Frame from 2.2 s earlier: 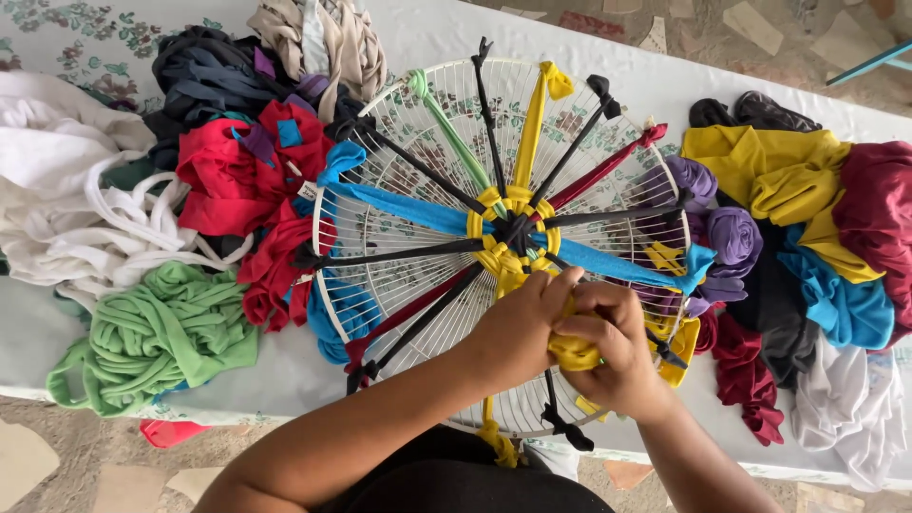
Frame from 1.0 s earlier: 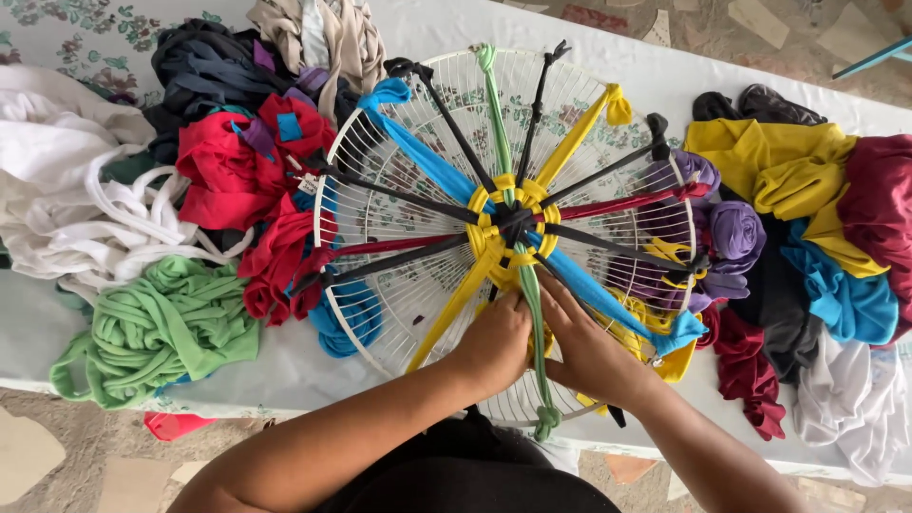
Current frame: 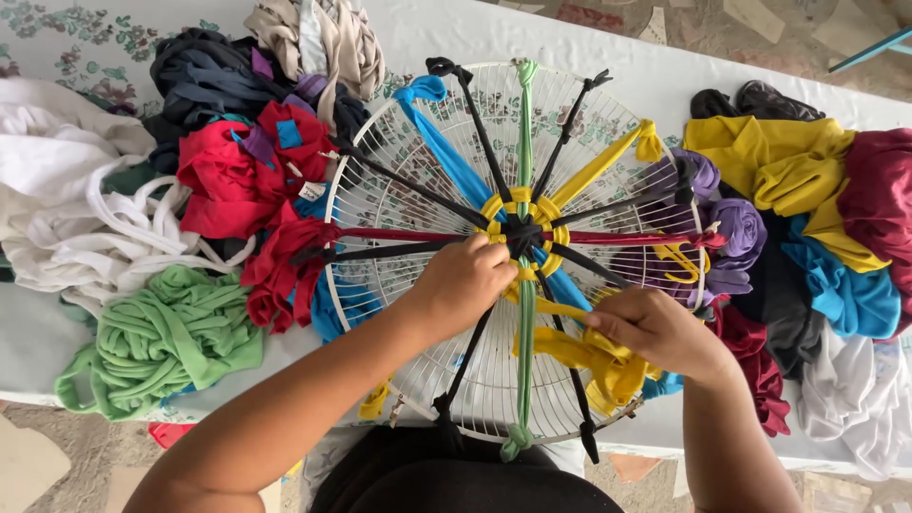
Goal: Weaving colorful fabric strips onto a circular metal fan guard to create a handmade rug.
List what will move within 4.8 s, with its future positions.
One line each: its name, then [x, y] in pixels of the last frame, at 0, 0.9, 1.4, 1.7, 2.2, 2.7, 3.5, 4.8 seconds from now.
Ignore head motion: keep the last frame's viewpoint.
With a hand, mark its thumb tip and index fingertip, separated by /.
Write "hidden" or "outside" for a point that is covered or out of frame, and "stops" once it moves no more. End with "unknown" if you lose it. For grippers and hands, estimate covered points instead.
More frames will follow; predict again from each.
round white fan guard with fabric spokes: [520, 235] [523, 243] [524, 243] [523, 244] [523, 243] [521, 221] stops
bundled yellow fabric weaving strip: [598, 356] [572, 387] [578, 391] [572, 391] [578, 389] [573, 365] [574, 360] [602, 345]
left hand: [504, 278]/[505, 275] [509, 304]/[510, 291] [500, 313]/[503, 294] [508, 302]/[506, 294] [499, 312]/[502, 295] [512, 273]/[506, 264] [513, 280]/[504, 274] [559, 353]/[564, 334]
right hand: [593, 325]/[611, 332] [552, 340]/[558, 337] [537, 333]/[540, 317] [544, 346]/[550, 344] [558, 329]/[552, 321] [541, 291]/[537, 283] [554, 277]/[564, 288] [587, 302]/[573, 290]

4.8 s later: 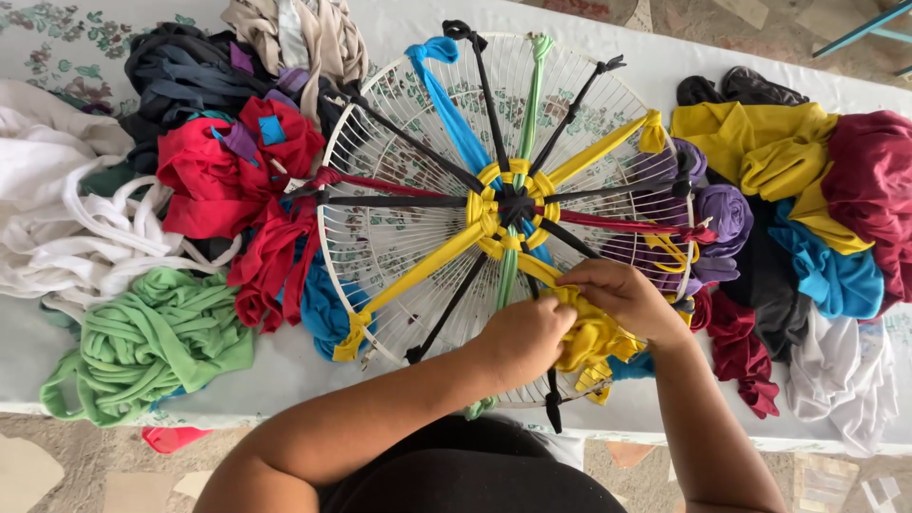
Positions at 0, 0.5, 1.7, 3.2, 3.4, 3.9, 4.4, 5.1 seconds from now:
round white fan guard with fabric spokes: [513, 208] [513, 208] [500, 193] [494, 202] [494, 202] [498, 204] stops
bundled yellow fabric weaving strip: [594, 335] [586, 325] [533, 294] [556, 298] [551, 298] [512, 337] [492, 295] [564, 303]
left hand: [551, 345]/[556, 326] [579, 349]/[581, 273] [519, 299]/[527, 268] [515, 313]/[504, 228] [556, 336]/[542, 241] [508, 333]/[516, 315] [519, 300]/[513, 250] [489, 291]/[491, 278]
right hand: [578, 293]/[563, 282] [592, 329]/[579, 292] [521, 317]/[527, 241] [561, 288]/[550, 266] [538, 296]/[551, 258] [536, 282]/[521, 264] [500, 335]/[486, 279] [576, 321]/[559, 279]

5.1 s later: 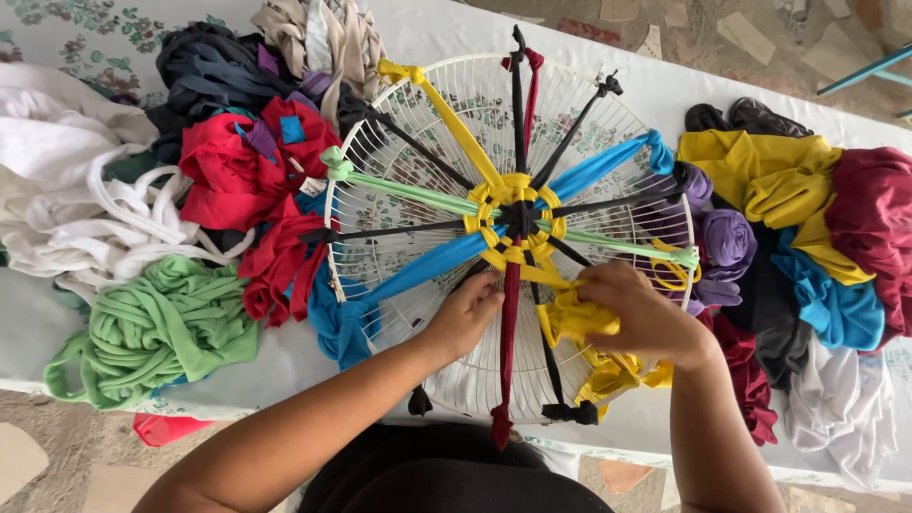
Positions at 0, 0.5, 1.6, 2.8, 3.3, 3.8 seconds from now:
bundled yellow fabric weaving strip: [579, 316] [578, 344] [587, 333] [683, 268] [605, 317] [609, 305]
left hand: [502, 299]/[505, 286] [499, 266]/[509, 272] [495, 269]/[499, 258] [543, 273]/[538, 259] [551, 276]/[562, 266] [563, 277]/[571, 265]
right hand: [589, 335]/[576, 292] [534, 285]/[543, 275] [595, 317]/[583, 283] [715, 260]/[720, 254] [596, 292]/[589, 269] [618, 302]/[622, 257]

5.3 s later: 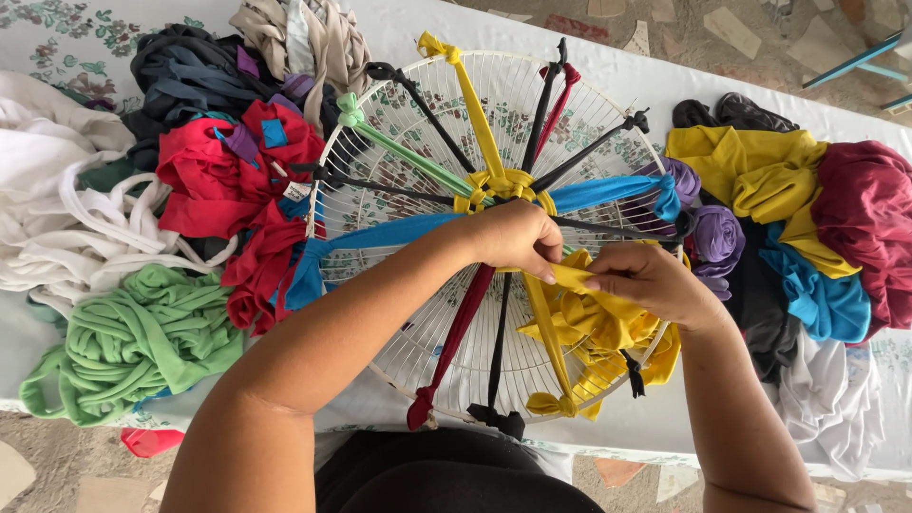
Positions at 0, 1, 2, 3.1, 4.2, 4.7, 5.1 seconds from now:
round white fan guard with fabric spokes: [504, 212] [506, 214] [506, 214] [484, 207] [508, 205] stops
bundled yellow fabric weaving strip: [593, 311] [595, 289] [575, 337] [503, 351] [578, 318] [543, 341] [549, 339]
left hand: [547, 283]/[550, 266] [593, 318]/[593, 262] [545, 331]/[556, 309] [516, 328]/[522, 297] [460, 234]/[474, 238] [473, 241]/[478, 238] [464, 237]/[469, 241]
right hand: [589, 287]/[595, 285] [584, 305]/[594, 263] [589, 343]/[579, 308] [506, 315]/[500, 265] [580, 330]/[552, 282] [495, 274]/[500, 265] [503, 284]/[508, 277]

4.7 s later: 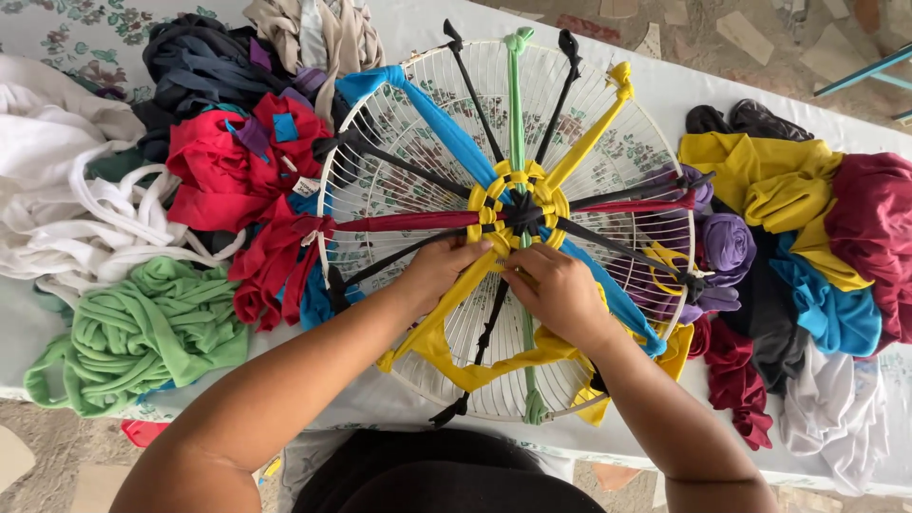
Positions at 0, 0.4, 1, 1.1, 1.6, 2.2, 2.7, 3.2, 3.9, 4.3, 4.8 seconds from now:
bundled yellow fabric weaving strip: [553, 346] [558, 344] [572, 345] [573, 346] [572, 322] [597, 323] [550, 344] [537, 341] [534, 345] [570, 316] [603, 256]
left hand: [485, 243]/[489, 241] [475, 239]/[480, 243] [483, 238]/[499, 253] [483, 236]/[497, 247] [489, 245]/[499, 246] [554, 356]/[579, 280] [536, 340]/[540, 324] [509, 325]/[514, 312] [551, 304]/[557, 292] [538, 342]/[544, 282] [481, 296]/[483, 283]
right hand: [507, 277]/[512, 268] [514, 287]/[519, 280] [552, 276]/[538, 267] [558, 289]/[539, 279] [571, 329]/[564, 311] [628, 290]/[633, 277] [561, 286]/[559, 275] [543, 306]/[536, 284] [552, 346]/[523, 279] [577, 326]/[556, 276] [620, 266]/[632, 232]

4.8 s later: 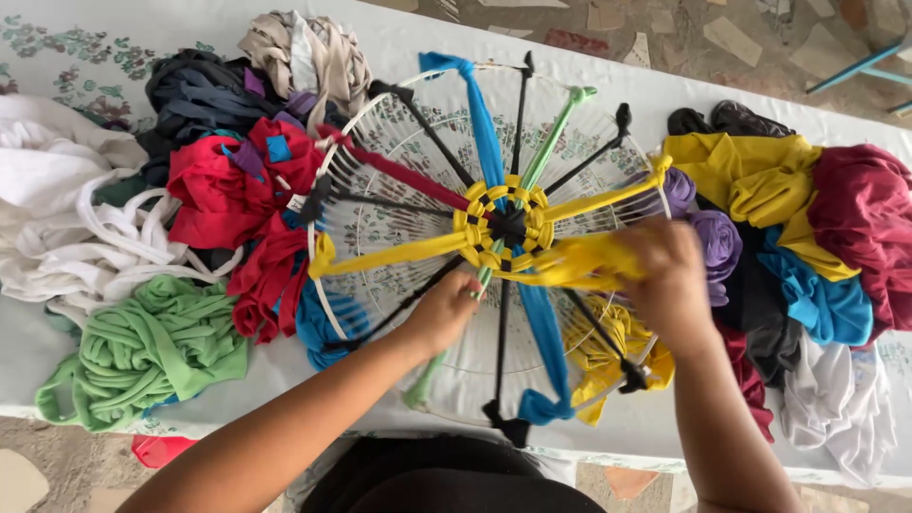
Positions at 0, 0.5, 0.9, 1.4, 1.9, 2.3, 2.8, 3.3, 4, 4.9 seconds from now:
bundled yellow fabric weaving strip: [591, 261] [584, 340] [601, 341] [583, 346] [585, 353] [586, 354] [590, 350] [603, 330] [586, 334] [518, 355]
left hand: [477, 304]/[478, 292] [480, 255]/[488, 264] [480, 255]/[490, 264] [480, 254]/[490, 266] [484, 261]/[497, 275] [483, 259]/[490, 270] [503, 306]/[509, 281] [546, 359]/[557, 311] [570, 366]/[575, 299] [505, 360]/[523, 350]
right hand: [609, 270]/[618, 236] [553, 304]/[546, 289] [556, 278]/[546, 270] [507, 291]/[507, 291] [550, 298]/[548, 300] [547, 308]/[542, 292] [589, 339]/[572, 323] [620, 325]/[613, 308] [596, 349]/[583, 314] [515, 299]/[521, 281]

